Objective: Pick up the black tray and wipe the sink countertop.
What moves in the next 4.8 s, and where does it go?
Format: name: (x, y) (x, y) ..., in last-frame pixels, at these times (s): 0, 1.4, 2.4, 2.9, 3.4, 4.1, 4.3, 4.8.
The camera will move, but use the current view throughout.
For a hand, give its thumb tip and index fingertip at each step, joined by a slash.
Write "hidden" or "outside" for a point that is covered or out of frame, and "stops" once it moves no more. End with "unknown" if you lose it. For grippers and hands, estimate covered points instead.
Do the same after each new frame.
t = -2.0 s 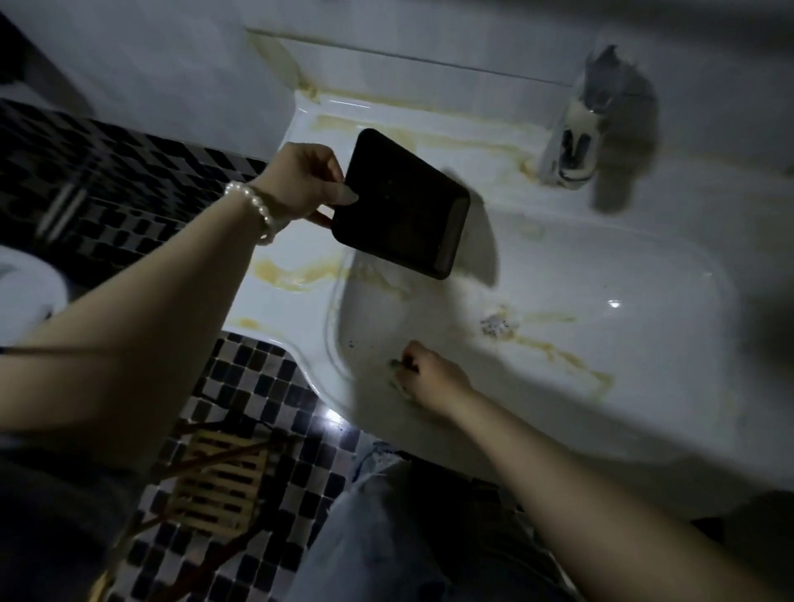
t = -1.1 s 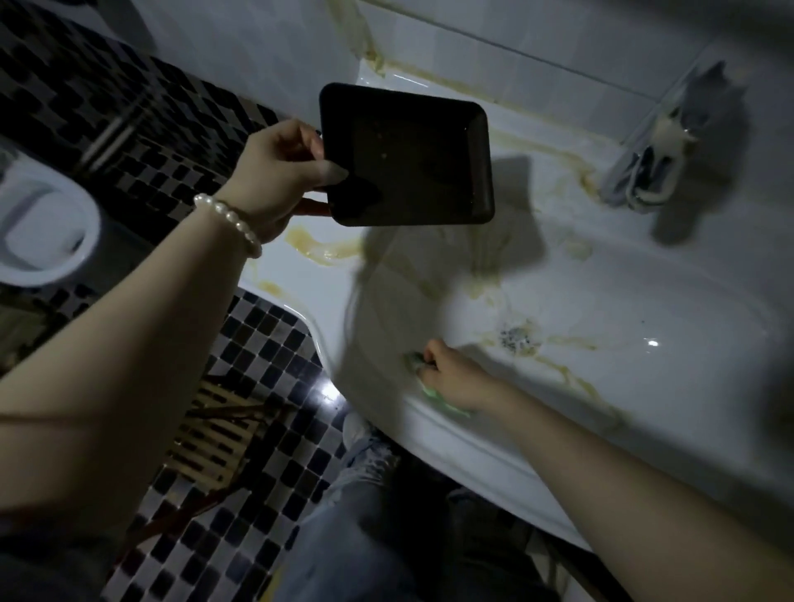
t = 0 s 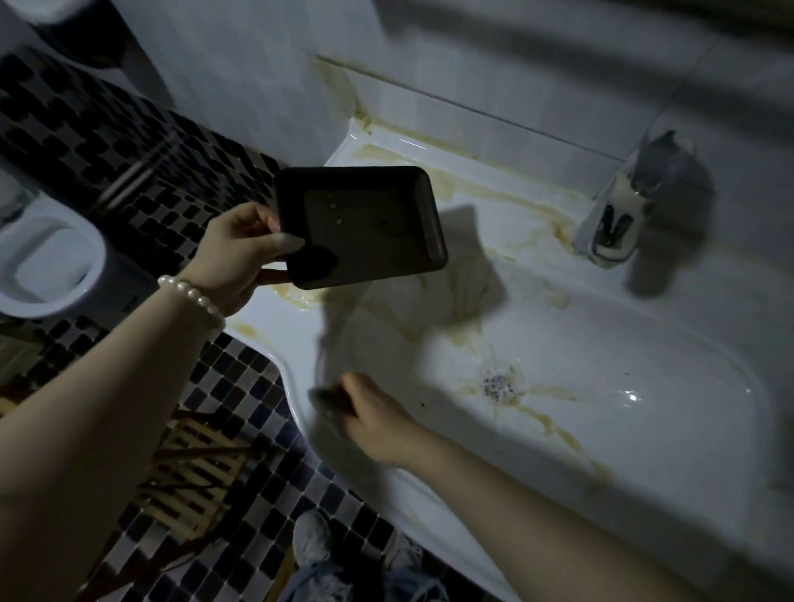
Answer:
black rectangular tray: (360, 226) (323, 249) (405, 254) (409, 238) (411, 252) (417, 257) (421, 280) (439, 419)
green sponge: (328, 405) (594, 333) (603, 486) (483, 385) (561, 364) (551, 435) (556, 379) (653, 390)
left hand: (297, 244)/(281, 232) (278, 266)/(262, 259) (351, 275)/(345, 247) (347, 275)/(341, 239) (353, 278)/(351, 242) (357, 279)/(358, 243) (364, 289)/(372, 254) (403, 358)/(407, 349)
right hand: (333, 410)/(337, 394) (587, 345)/(605, 345) (585, 454)/(593, 436) (465, 400)/(468, 390) (539, 387)/(536, 364) (553, 446)/(544, 435) (543, 402)/(540, 380) (645, 439)/(643, 409)

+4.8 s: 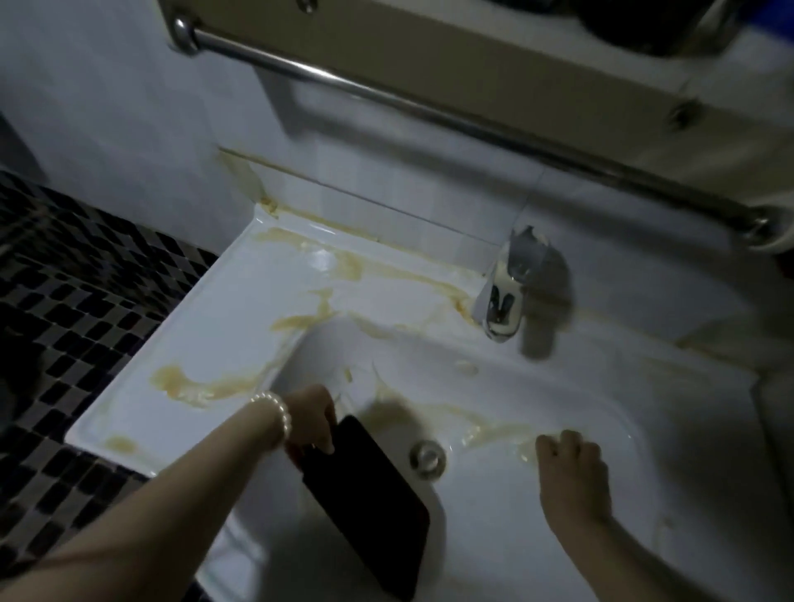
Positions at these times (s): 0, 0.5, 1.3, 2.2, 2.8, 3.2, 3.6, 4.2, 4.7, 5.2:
black rectangular tray: (368, 506) (433, 443) stops
green sponge: (558, 444) (545, 362) (404, 342) (457, 275) (336, 245) (255, 217) (289, 276) (184, 394) (348, 583) outside
left hand: (320, 449)/(325, 438) (363, 380)/(370, 370) (317, 309)/(324, 303) (303, 313)/(309, 311) (233, 295)/(243, 291) (196, 282)/(200, 275) (172, 313)/(176, 312) (126, 371)/(155, 364) (290, 494)/(314, 493) (455, 537)/(465, 543)
right hand: (560, 495)/(553, 465) (554, 364)/(555, 347) (404, 367)/(402, 352) (454, 286)/(483, 273) (335, 260)/(348, 232) (271, 228)/(250, 197) (294, 303)/(277, 262) (163, 443)/(154, 417) outside/(355, 530) outside

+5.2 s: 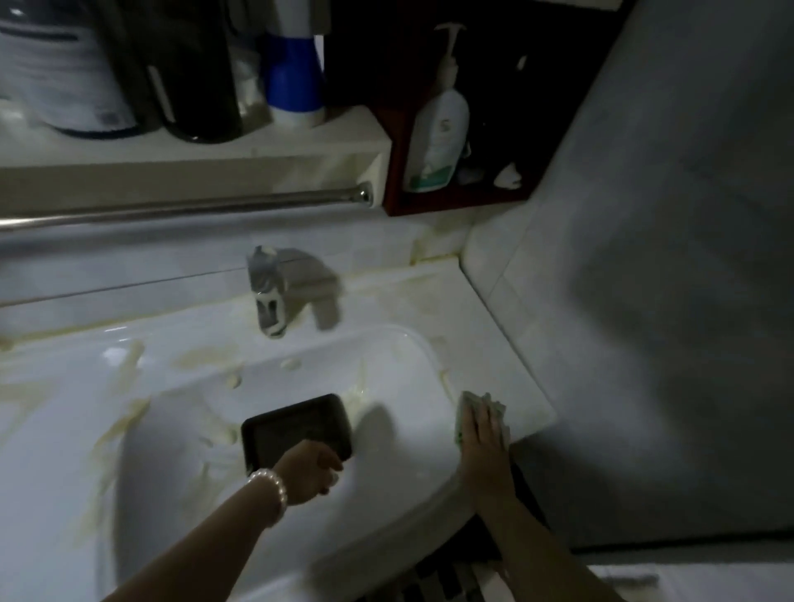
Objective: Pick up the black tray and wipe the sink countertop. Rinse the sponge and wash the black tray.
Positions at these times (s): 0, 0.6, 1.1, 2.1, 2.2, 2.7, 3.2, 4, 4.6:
green sponge: (476, 416) (458, 296) (306, 274) (307, 334) (298, 335) (297, 360) (289, 361) (290, 364) (282, 362)
left hand: (329, 478)/(339, 475) (338, 379)/(348, 371) (237, 299)/(254, 300) (252, 308)/(264, 306) (259, 299)/(269, 301) (272, 277)/(269, 291) (269, 342)/(288, 355) (262, 338)/(271, 367) (275, 353)/(274, 360)
right hand: (464, 457)/(471, 412) (442, 311)/(451, 297) (315, 285)/(305, 260) (316, 333)/(310, 321) (305, 322)/(291, 321) (304, 361)/(295, 346) (271, 359)/(266, 357) (290, 330)/(280, 352) (275, 350)/(271, 363)

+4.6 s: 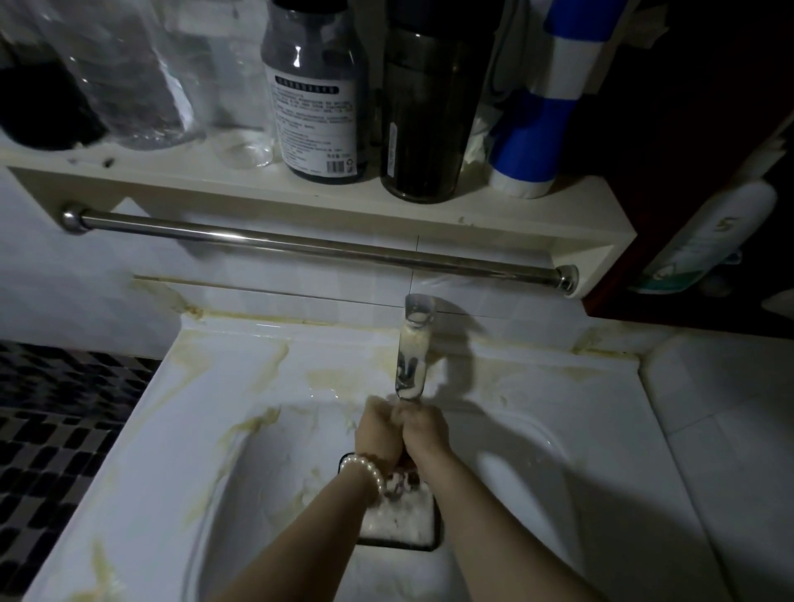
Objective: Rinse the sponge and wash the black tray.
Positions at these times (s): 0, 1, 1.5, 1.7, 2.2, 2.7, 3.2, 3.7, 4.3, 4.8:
green sponge: (402, 422) (398, 411) (400, 417) (400, 419) (409, 422) (416, 388) (417, 381) (418, 432) (427, 392) (412, 369)
left hand: (398, 410)/(395, 417) (385, 412)/(393, 406) (398, 394)/(394, 403) (378, 378)/(392, 415) (389, 411)/(395, 406) (403, 379)/(419, 392) (403, 386)/(419, 387) (411, 378)/(416, 382) (407, 384)/(384, 369) (395, 390)/(406, 380)
right hand: (399, 406)/(390, 417) (385, 417)/(379, 410) (406, 403)/(399, 410) (421, 389)/(401, 405) (396, 414)/(396, 414) (403, 400)/(418, 365) (410, 407)/(399, 366) (428, 427)/(419, 418) (416, 393)/(424, 374) (403, 382)/(417, 339)

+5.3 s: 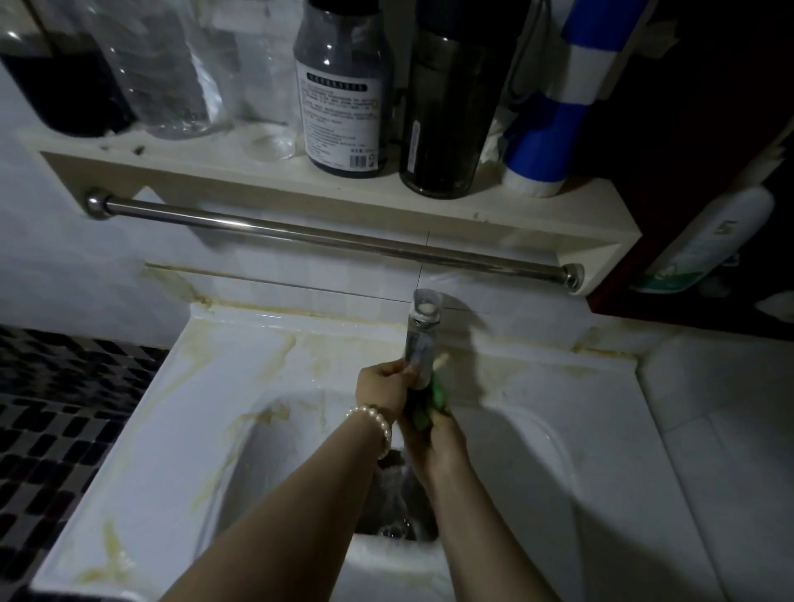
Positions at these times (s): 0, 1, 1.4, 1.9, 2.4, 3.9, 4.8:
green sponge: (429, 403) (415, 292) (427, 290) (442, 388) (420, 410) (444, 290) (409, 403)
left hand: (417, 371)/(413, 364) (408, 310)/(432, 304) (402, 307)/(429, 307) (413, 311)/(433, 311) (391, 365)/(397, 363) (398, 308)/(428, 314) (357, 463)/(359, 441)
right hand: (420, 396)/(413, 384) (420, 296)/(413, 280) (438, 283)/(430, 279) (445, 381)/(440, 375) (423, 398)/(414, 397) (441, 286)/(434, 294) (402, 404)/(395, 392)

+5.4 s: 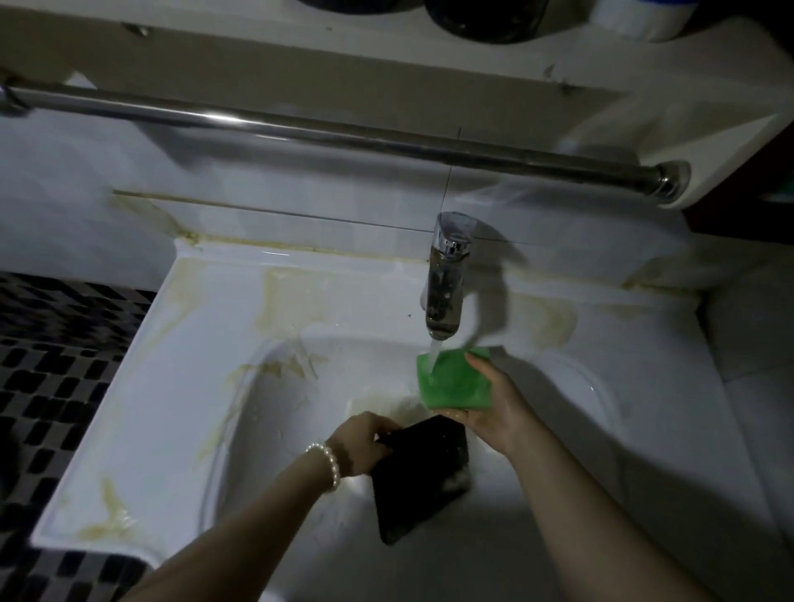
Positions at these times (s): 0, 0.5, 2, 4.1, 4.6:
black rectangular tray: (419, 477) (325, 428) (422, 463) stops
green sponge: (454, 379) (467, 420) (456, 443) (439, 367) (523, 291)
left hand: (387, 444)/(405, 432) (319, 381)/(329, 378) (417, 434)/(421, 428) (377, 369)/(392, 360) (406, 380)/(423, 373)
right hand: (458, 356)/(444, 360) (461, 402)/(468, 394) (449, 435)/(455, 437) (459, 348)/(427, 360) (502, 319)/(525, 289)

